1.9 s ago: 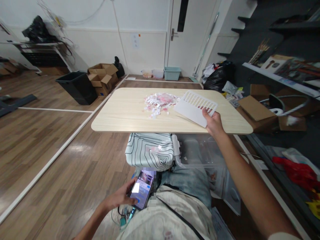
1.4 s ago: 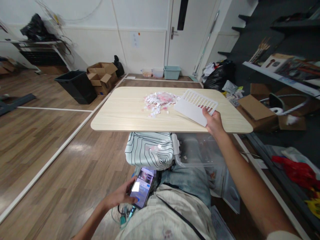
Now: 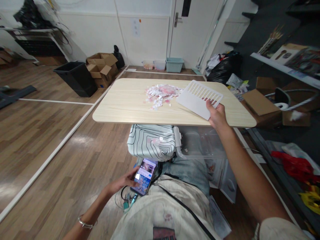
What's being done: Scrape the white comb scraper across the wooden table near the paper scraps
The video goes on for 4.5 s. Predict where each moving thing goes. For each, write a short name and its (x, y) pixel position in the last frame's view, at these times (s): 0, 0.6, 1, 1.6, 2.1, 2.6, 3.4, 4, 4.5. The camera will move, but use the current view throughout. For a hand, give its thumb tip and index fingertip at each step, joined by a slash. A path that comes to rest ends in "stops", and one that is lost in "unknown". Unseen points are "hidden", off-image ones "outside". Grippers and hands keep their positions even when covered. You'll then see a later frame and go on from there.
left hand: (138, 185)/(147, 169) (146, 186)/(147, 168) (146, 188)/(146, 167) (147, 187)/(147, 168) (145, 183)/(145, 167) (147, 187)/(145, 168) (138, 178)/(143, 174) (138, 173)/(141, 175) (137, 180)/(142, 174)

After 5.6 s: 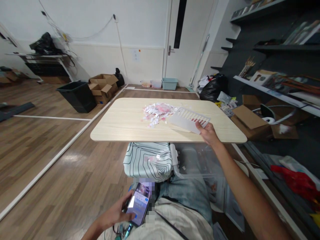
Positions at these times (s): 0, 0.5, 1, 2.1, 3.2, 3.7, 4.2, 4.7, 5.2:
left hand: (132, 218)/(140, 192) (133, 217)/(140, 193) (133, 214)/(141, 193) (132, 209)/(139, 197) (131, 216)/(139, 195) (132, 219)/(141, 195) unknown

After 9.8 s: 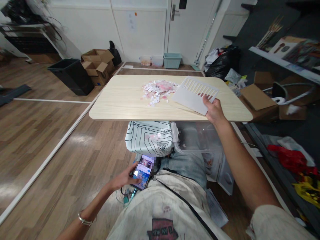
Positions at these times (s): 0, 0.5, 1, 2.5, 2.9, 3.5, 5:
left hand: (141, 180)/(143, 163) (140, 181)/(144, 164) (142, 175)/(145, 165) (137, 181)/(142, 171) unknown

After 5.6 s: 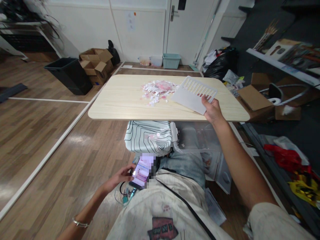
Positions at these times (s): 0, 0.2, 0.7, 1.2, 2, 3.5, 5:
white comb scraper: (194, 95) (194, 97) (195, 96) (195, 95) (194, 96) (174, 105) (185, 106)
right hand: (202, 96)/(199, 96) (202, 97)/(199, 97) (203, 96)/(201, 97) (203, 96)/(201, 96) (200, 97)/(195, 97) (180, 106)/(176, 109) (191, 105)/(187, 108)

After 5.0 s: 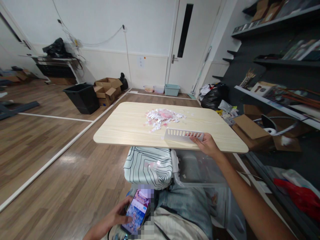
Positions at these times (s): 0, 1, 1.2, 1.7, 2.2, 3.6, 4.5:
white comb scraper: (184, 136) (202, 123) (202, 125) (197, 129) (198, 128) (196, 127) (188, 140)
left hand: (129, 219)/(137, 206) (127, 227)/(134, 208) (128, 225)/(135, 207) (131, 221)/(135, 206) (130, 221)/(134, 206) (130, 229)/(140, 201) (130, 227)/(137, 205)
right hand: (189, 136)/(187, 137) (209, 124)/(207, 124) (208, 124)/(208, 125) (203, 127)/(205, 129) (206, 127)/(204, 127) (201, 132)/(197, 130) (193, 143)/(189, 141)

